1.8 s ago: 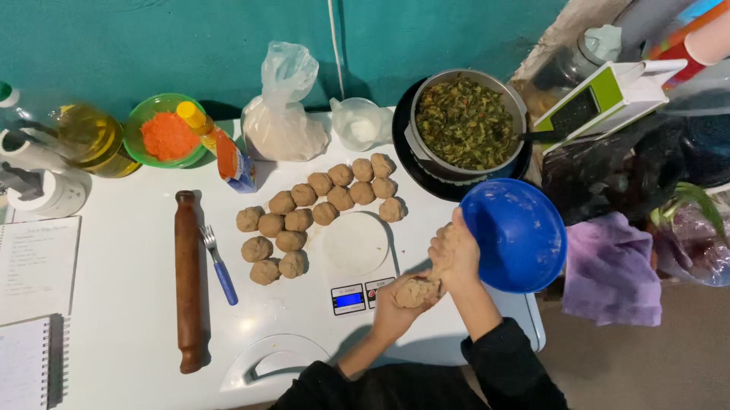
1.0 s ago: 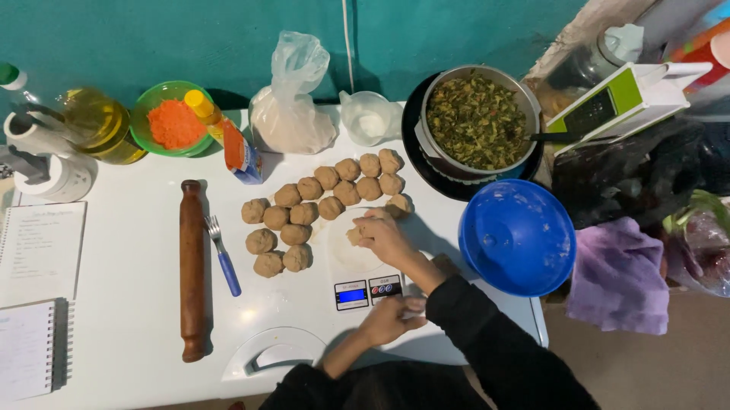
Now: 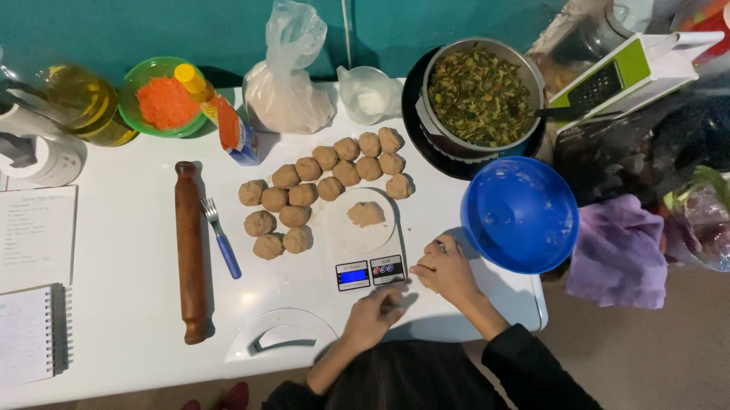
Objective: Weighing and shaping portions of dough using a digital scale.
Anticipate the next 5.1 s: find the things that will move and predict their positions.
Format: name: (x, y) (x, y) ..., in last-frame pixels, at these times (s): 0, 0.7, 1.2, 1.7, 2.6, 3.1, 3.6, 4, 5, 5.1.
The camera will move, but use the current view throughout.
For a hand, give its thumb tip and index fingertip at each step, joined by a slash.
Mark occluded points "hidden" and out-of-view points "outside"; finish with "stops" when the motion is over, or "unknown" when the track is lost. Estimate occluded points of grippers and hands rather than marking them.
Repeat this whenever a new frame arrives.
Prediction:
large lump of brown dough: (433, 253) (431, 267) (418, 256) (418, 256) (418, 256) (414, 255) (435, 254) (414, 251) stops
left hand: (402, 311)/(398, 295) (431, 261)/(425, 252) (415, 298)/(414, 278) (349, 298)/(352, 292) (289, 278)/(300, 275) (413, 307)/(411, 271) (441, 307)/(423, 267) (420, 320)/(414, 288) (331, 295)/(324, 302) (327, 293)/(321, 303)
right hand: (415, 272)/(425, 265) (435, 242)/(437, 236) (356, 225)/(358, 215) (382, 213)/(386, 211) (417, 228)/(421, 227) (418, 244)/(419, 239) (388, 216)/(389, 210) (359, 221)/(374, 215) (414, 254)/(419, 255) (415, 254)/(419, 254)

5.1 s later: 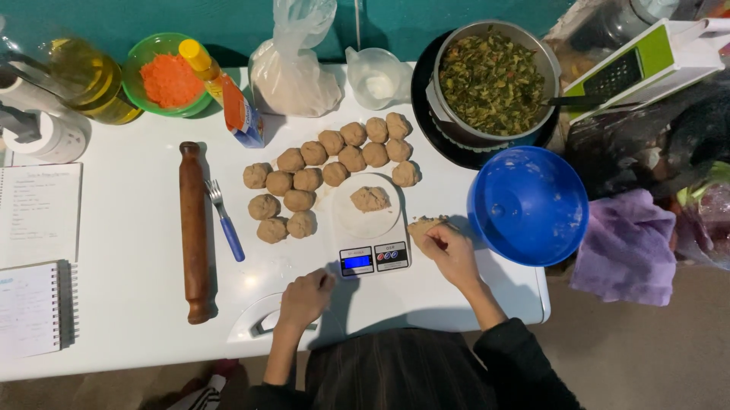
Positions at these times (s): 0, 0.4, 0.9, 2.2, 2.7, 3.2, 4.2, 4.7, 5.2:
small brown dough ball: (370, 198) (365, 200) (368, 206) (348, 224) (374, 220) (340, 231) (323, 238) (218, 199) (240, 199)
fork with blue handle: (227, 223) (227, 223) (227, 223) (227, 223) (227, 223) (227, 223) (227, 223) (227, 223) (217, 197)
left hand: (333, 277)/(327, 286) (345, 267)/(342, 265) (360, 203)/(361, 187) (373, 211)/(357, 216) (323, 208)/(376, 204) (362, 224)/(346, 217) (361, 247)/(343, 224) (229, 196)/(214, 195) (234, 200)/(220, 195)
right hand: (423, 239)/(428, 240) (362, 216)/(373, 190) (365, 205)/(359, 198) (401, 201)/(348, 223) (361, 211)/(369, 217) (405, 228)/(350, 244) (392, 201)/(315, 238) (425, 252)/(429, 243) (421, 249)/(439, 209)

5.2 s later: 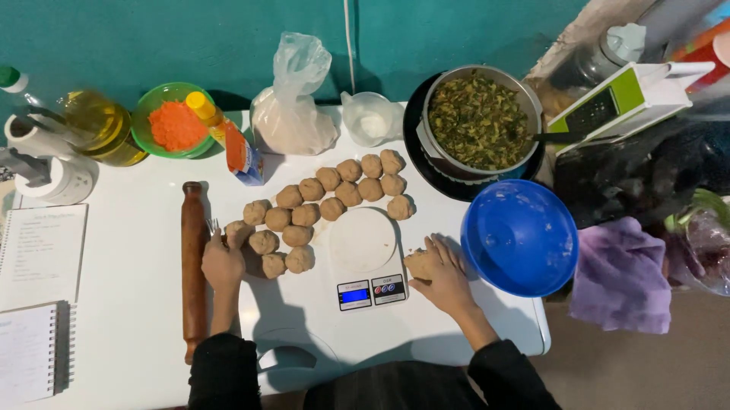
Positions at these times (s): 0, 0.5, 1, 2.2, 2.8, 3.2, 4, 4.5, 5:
large lump of brown dough: (421, 265) (429, 270) (423, 289) (422, 248) (426, 260) (430, 273) stops
small brown dough ball: hidden hidden hidden hidden (386, 259) (357, 247) (361, 238) stops
fork with blue handle: (214, 231) (211, 266) stops
left hand: (231, 234)/(218, 229) (409, 310)/(389, 245) (426, 315)/(423, 287) (442, 271)/(441, 253) (405, 278)/(376, 252) (303, 227)/(361, 208) (251, 263)/(286, 249) (244, 273)/(279, 259) (255, 265)/(279, 257)
right hand: (414, 278)/(430, 239) (406, 275)/(431, 247) (423, 283)/(408, 252) (425, 249)/(412, 238) (432, 236)/(376, 257) (347, 244)/(351, 209) (341, 270)/(337, 222) (418, 222)/(429, 192) (407, 227)/(416, 204)

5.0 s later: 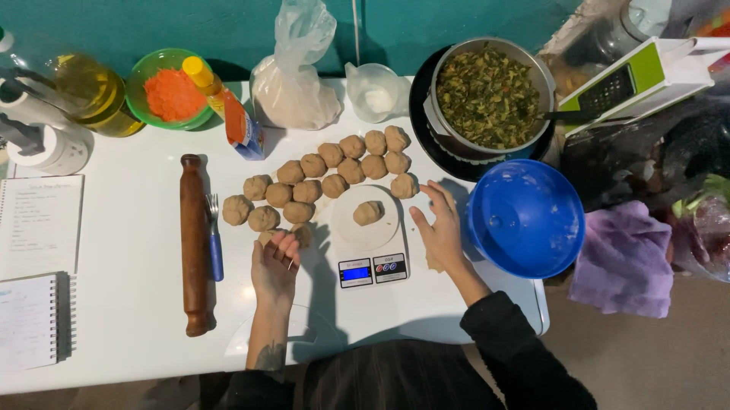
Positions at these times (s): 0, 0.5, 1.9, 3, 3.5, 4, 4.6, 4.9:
small brown dough ball: (366, 213) (366, 213) (366, 213) (366, 213) (366, 213) (369, 219) (367, 234) (363, 224)
left hand: (256, 242)/(281, 235) (278, 240)/(294, 235) (429, 266)/(422, 260) (285, 260)/(297, 259) (279, 256)/(291, 252) (325, 245)/(328, 239) (354, 219)/(366, 229) (328, 199)/(362, 194)
right hand: (412, 209)/(422, 185) (407, 215)/(404, 197) (407, 216)/(404, 206) (430, 216)/(424, 215) (426, 221)/(421, 219) (370, 237)/(368, 207) (374, 234)/(370, 219) (353, 237)/(362, 201)

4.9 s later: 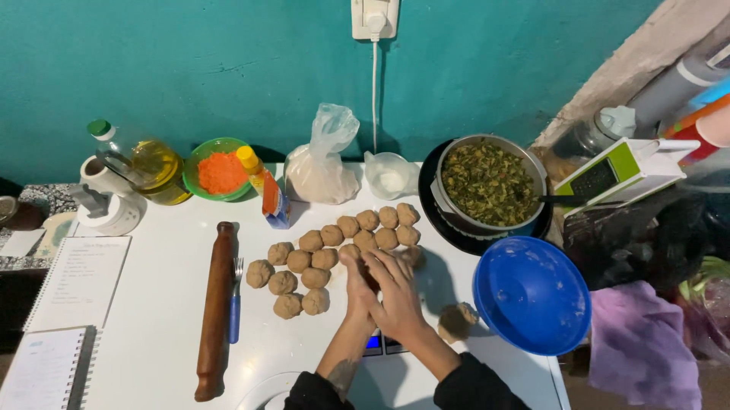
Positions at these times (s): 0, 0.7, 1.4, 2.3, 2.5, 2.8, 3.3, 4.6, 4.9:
large lump of brown dough: (457, 321) (457, 321) (457, 321) (457, 321) (457, 321) (457, 321) (454, 308) (391, 296) (406, 316)
small brown dough ball: (370, 278) (383, 293) hidden (384, 292) (403, 291) (322, 291) (259, 289) stops
left hand: (339, 255)/(370, 252) (404, 288)/(392, 272) (330, 270)/(370, 255) (339, 280)/(388, 281) (385, 306)/(361, 273) (343, 291)/(340, 305) (259, 299)/(256, 283) (396, 315)/(388, 296) (390, 303)/(393, 295)
right hand: (359, 288)/(369, 256) (425, 260)/(362, 266) (377, 260)/(387, 272) (366, 279)/(376, 272) (413, 258)/(402, 286) (401, 296)/(373, 310) (447, 323)/(457, 298) (401, 298)/(400, 288) (403, 335)/(408, 330)

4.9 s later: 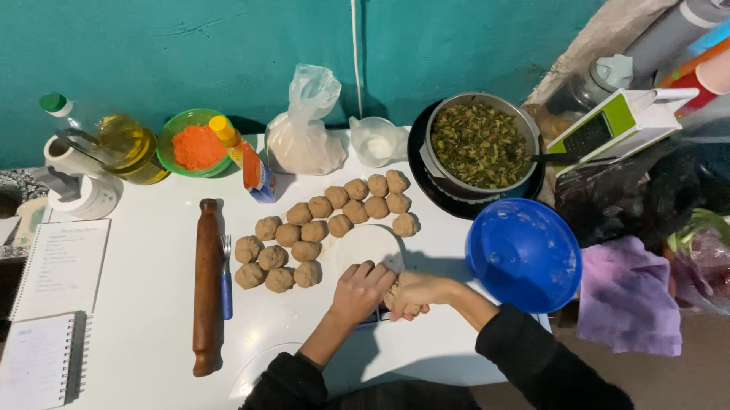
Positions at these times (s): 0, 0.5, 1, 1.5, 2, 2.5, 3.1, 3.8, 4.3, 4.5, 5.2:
large lump of brown dough: (400, 296) (421, 268) (441, 282) (426, 264) (423, 280) (423, 280) (418, 277) (428, 276) (436, 275) stops
small brown dough ball: hidden hidden hidden (403, 269) (366, 251) (368, 248) (368, 248) (368, 248) (365, 246) (365, 242) (399, 237)
left hand: (384, 284)/(386, 276) (440, 293)/(427, 267) (448, 299)/(443, 277) (405, 262)/(409, 240) (358, 233)/(366, 240) (362, 250)/(348, 233) (280, 278)/(291, 274) (287, 274)/(298, 270) (355, 258)/(349, 230) (347, 238)/(350, 225) (333, 247)/(374, 262)
right hand: (398, 314)/(403, 310) (407, 285)/(407, 281) (452, 267)/(433, 264) (451, 251)/(427, 249) (401, 291)/(405, 281) (405, 345)/(400, 339) (410, 287)/(416, 266) (409, 269)/(408, 257) (365, 261)/(364, 232) (364, 252)/(370, 227) (377, 226)/(387, 242)

